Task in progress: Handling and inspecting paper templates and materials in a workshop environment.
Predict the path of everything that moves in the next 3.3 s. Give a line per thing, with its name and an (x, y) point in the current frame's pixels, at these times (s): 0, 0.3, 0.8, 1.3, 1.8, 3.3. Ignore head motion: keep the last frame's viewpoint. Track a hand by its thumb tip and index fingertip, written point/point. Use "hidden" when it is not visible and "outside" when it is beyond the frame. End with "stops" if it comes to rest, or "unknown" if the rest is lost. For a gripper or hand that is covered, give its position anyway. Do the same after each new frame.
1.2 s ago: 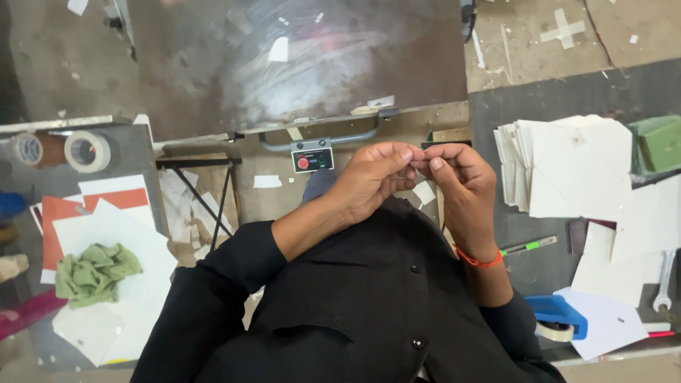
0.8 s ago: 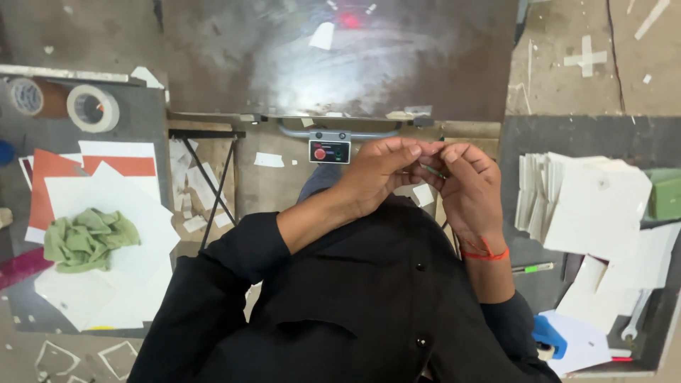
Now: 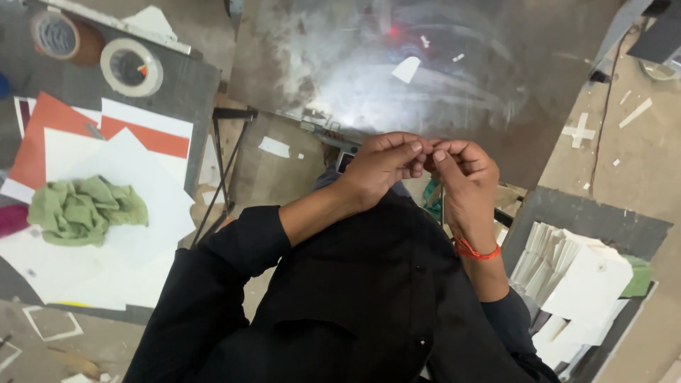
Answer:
small piece of clear tape: (429, 152) (407, 121) (422, 93) (407, 71) stops
left hand: (416, 144)/(427, 149) (384, 126)/(392, 122) (396, 103)/(398, 69) (394, 102)/(397, 70) (387, 96)/(398, 69) (389, 94)/(398, 76)
right hand: (440, 152)/(436, 148) (421, 124)/(417, 123) (425, 91)/(423, 94) (413, 71)/(410, 73) stops

